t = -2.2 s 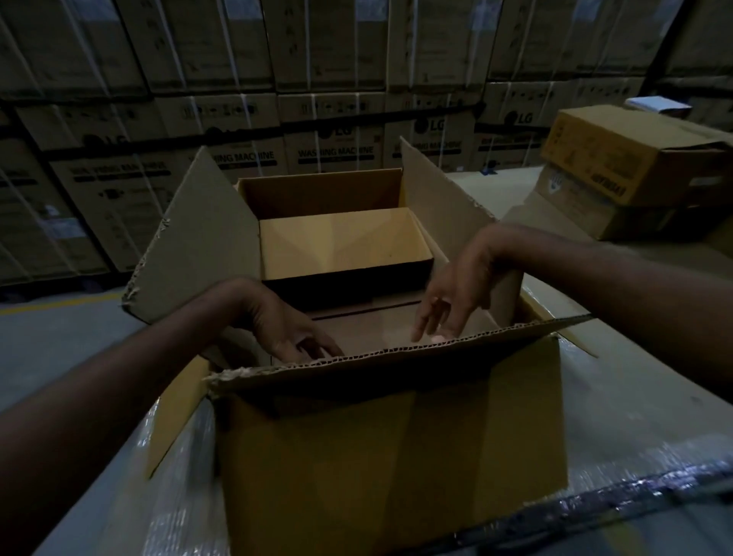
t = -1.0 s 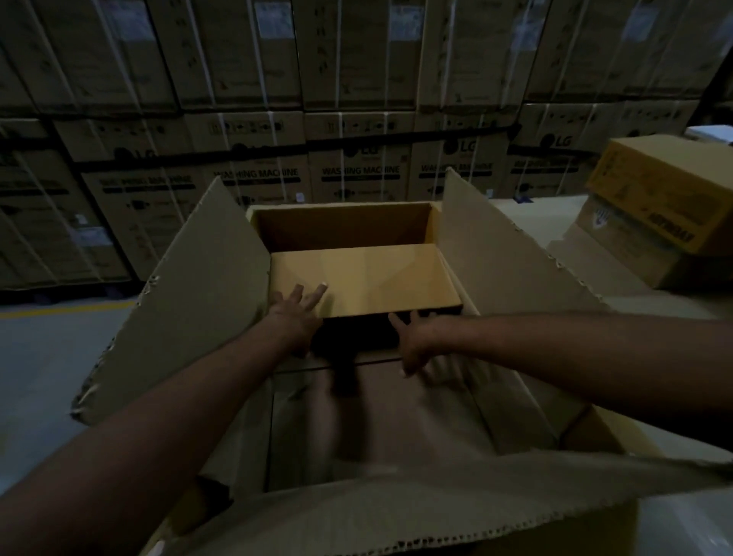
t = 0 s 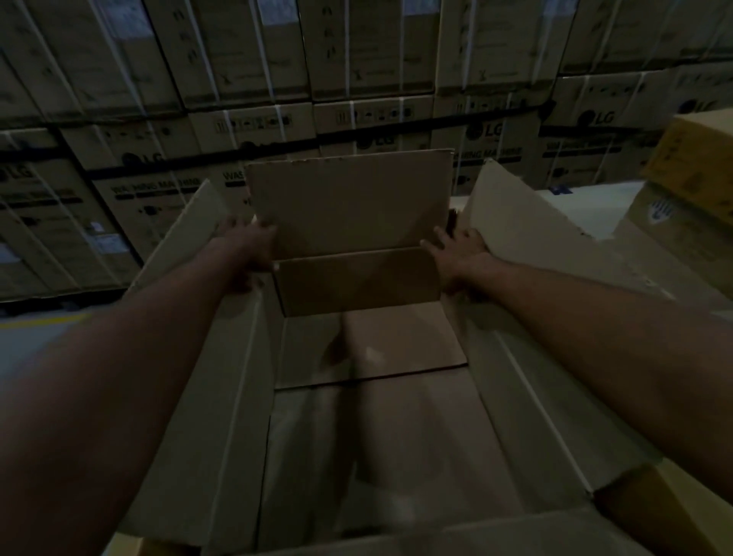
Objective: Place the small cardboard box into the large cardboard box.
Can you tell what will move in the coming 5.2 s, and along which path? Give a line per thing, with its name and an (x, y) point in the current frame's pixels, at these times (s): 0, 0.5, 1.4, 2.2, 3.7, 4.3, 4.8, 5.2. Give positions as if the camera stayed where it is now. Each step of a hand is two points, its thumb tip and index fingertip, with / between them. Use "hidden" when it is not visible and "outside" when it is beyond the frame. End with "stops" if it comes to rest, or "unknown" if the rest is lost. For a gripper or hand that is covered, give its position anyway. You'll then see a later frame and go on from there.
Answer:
open brown cardboard box with worn flaps: (372, 378) (374, 378) (378, 378) (365, 423) (371, 451) (364, 446) (377, 438) (394, 449)
left hand: (272, 271)/(274, 226) (278, 255)/(282, 196) (274, 268)/(282, 230) (178, 276)/(166, 269) (293, 370)/(275, 332) (254, 357)/(240, 322) (392, 363)/(376, 324) (602, 460)/(538, 369)
right hand: (443, 287)/(424, 236) (434, 255)/(420, 192) (435, 275)/(433, 240) (542, 266)/(547, 241) (591, 309)/(598, 276) (466, 354)/(469, 312) (580, 325)/(591, 268) (615, 310)/(612, 264)

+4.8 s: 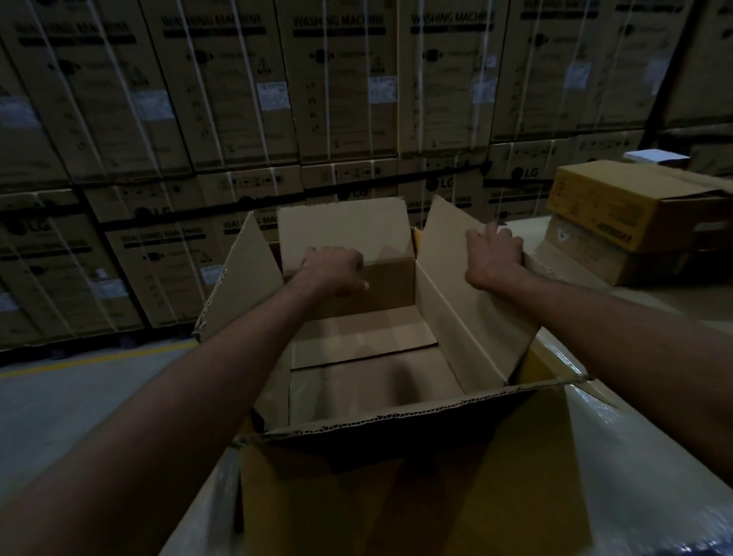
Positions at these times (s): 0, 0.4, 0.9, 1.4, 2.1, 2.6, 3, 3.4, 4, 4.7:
open brown cardboard box with worn flaps: (366, 350) (376, 340) (385, 344) (370, 352) (346, 347) (356, 349) (361, 347) (367, 348) (365, 338) (365, 341)
left hand: (372, 282)/(362, 268) (471, 306)/(449, 284) (421, 329)/(407, 304) (358, 342)/(356, 322) (217, 281)/(219, 274) (207, 287)/(209, 285) (270, 279)/(282, 246) (241, 272)/(237, 261) (227, 262)/(228, 253) (288, 277)/(283, 267)
right hand: (473, 266)/(476, 237) (487, 254)/(486, 234) (461, 272)/(454, 250) (378, 309)/(380, 311) (257, 302)/(241, 286) (287, 322)/(269, 311) (386, 294)/(387, 277) (446, 242)/(451, 219) (468, 238)/(477, 227) (434, 255)/(435, 245)

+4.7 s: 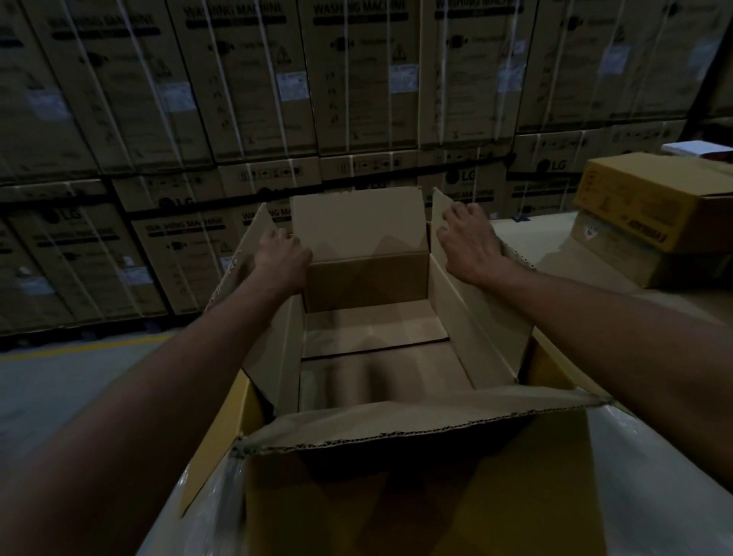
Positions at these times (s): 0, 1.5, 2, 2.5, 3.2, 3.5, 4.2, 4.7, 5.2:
open brown cardboard box with worn flaps: (376, 338) (374, 335) (375, 331) (373, 330) (369, 317) (358, 320) (357, 315) (364, 317) (400, 253)
left hand: (300, 271)/(295, 260) (250, 264)/(247, 254) (300, 283)/(294, 277) (340, 302)/(329, 287) (546, 322)/(519, 290) (555, 341)/(531, 311) (508, 351)/(468, 326) (537, 290)/(522, 275) outside
right hand: (450, 252)/(452, 241) (490, 257)/(493, 234) (433, 281)/(430, 274) (453, 287)/(454, 275) (524, 265)/(522, 245) (530, 275)/(525, 257) (502, 297)/(497, 287) (555, 266)/(544, 254) outside

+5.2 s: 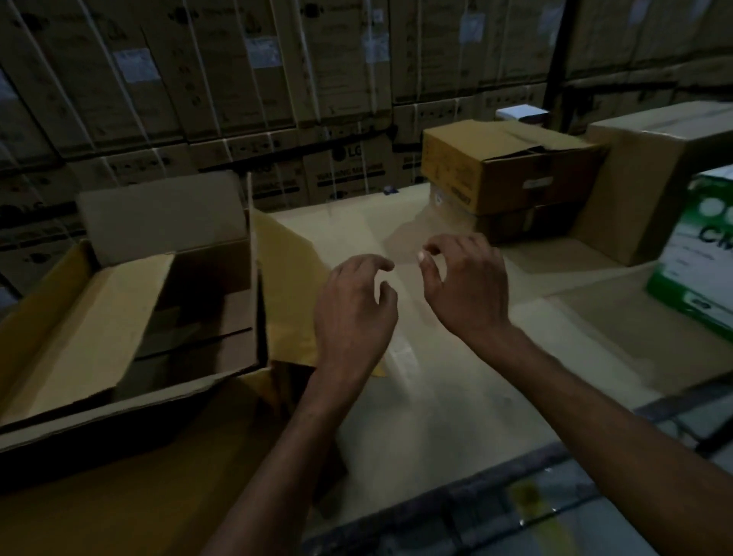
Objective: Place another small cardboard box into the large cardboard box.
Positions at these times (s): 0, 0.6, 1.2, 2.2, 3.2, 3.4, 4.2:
small yellow-brown cardboard box with printed tape: (504, 164) (504, 164) (504, 164) (487, 168) (465, 164) (458, 144) (444, 113)
left hand: (383, 282)/(389, 261) (518, 274)/(514, 261) (538, 208)/(526, 214) (503, 148)/(490, 155) (483, 189)/(444, 169) (479, 176)/(432, 166) (484, 157)/(423, 109)
right hand: (427, 254)/(430, 247) (559, 277)/(555, 267) (552, 222)/(547, 215) (562, 137)/(565, 143) (554, 149)/(573, 118) (549, 163)/(572, 121) (550, 161)/(574, 113)

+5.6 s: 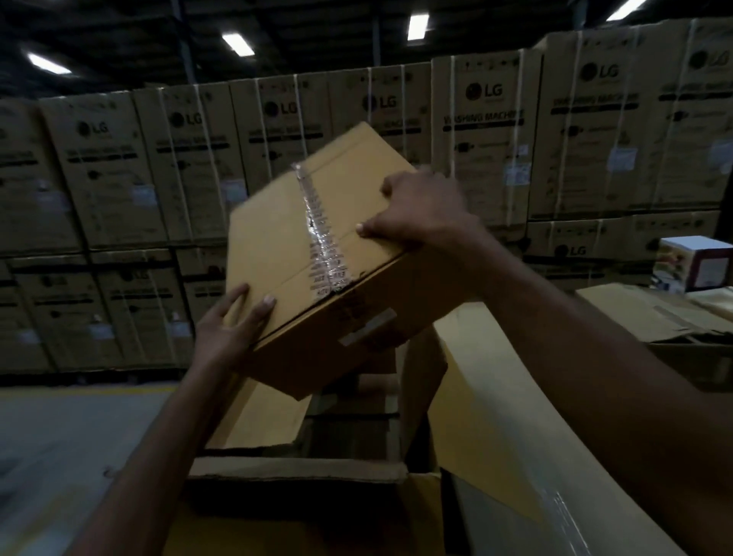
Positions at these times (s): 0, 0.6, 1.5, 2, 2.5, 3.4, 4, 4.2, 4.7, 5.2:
open brown cardboard box with worn flaps: (326, 418) (326, 418) (326, 418) (326, 418) (326, 418) (326, 418) (326, 418) (326, 418) (326, 418) (268, 460)
small yellow-brown cardboard box with printed tape: (344, 258) (377, 316) (374, 329) (334, 336) (307, 354) (302, 366) (307, 388) (307, 390) (293, 385) (273, 381)
left hand: (273, 297)/(252, 280) (323, 321)/(332, 336) (330, 337)/(328, 366) (282, 335)/(242, 336) (257, 340)/(232, 340) (263, 366)/(244, 363) (259, 424)/(258, 402) (255, 415)/(254, 401) (257, 352)/(262, 341) (195, 332)/(198, 330)
right hand: (357, 227)/(388, 192) (360, 257)/(399, 225) (379, 299)/(407, 262) (340, 296)/(380, 276) (324, 317)/(366, 308) (338, 347)/(372, 338) (350, 410)/(375, 404) (338, 409)/(346, 406) (296, 362)/(293, 369) (216, 398)/(212, 361)

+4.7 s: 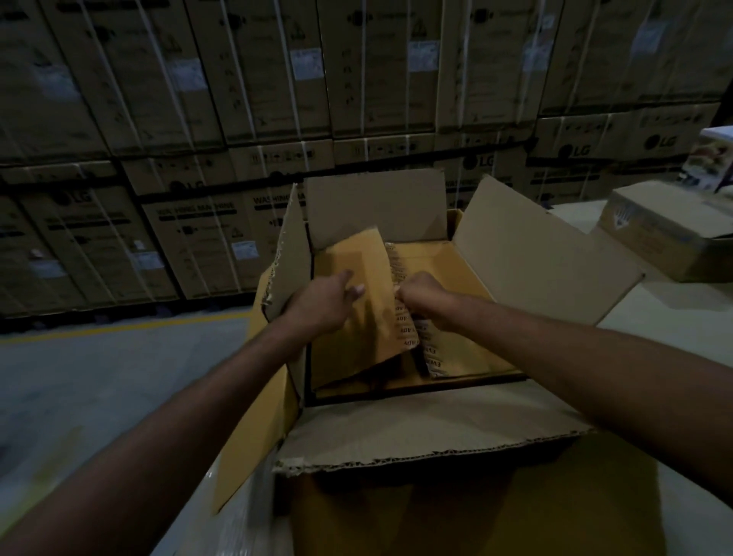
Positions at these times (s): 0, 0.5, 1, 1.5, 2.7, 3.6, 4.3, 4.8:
open brown cardboard box with worn flaps: (407, 395) (400, 402) (428, 405) stops
small yellow-brown cardboard box with printed tape: (401, 315) (386, 314) (400, 315) (436, 306) (423, 307) (399, 320) (404, 313) (406, 320)
left hand: (359, 281)/(350, 267) (273, 261)/(270, 259) (355, 352)/(366, 338) (447, 301)/(459, 260) (356, 321)/(355, 322) (343, 296)/(334, 258) (340, 231)/(311, 222) (331, 249)/(320, 239)
right hand: (393, 288)/(390, 297) (318, 340)/(293, 296) (414, 341)/(410, 335) (492, 250)/(487, 246) (531, 331)/(521, 337) (438, 257)/(439, 277) (455, 193)/(450, 200) (449, 255)/(442, 226)

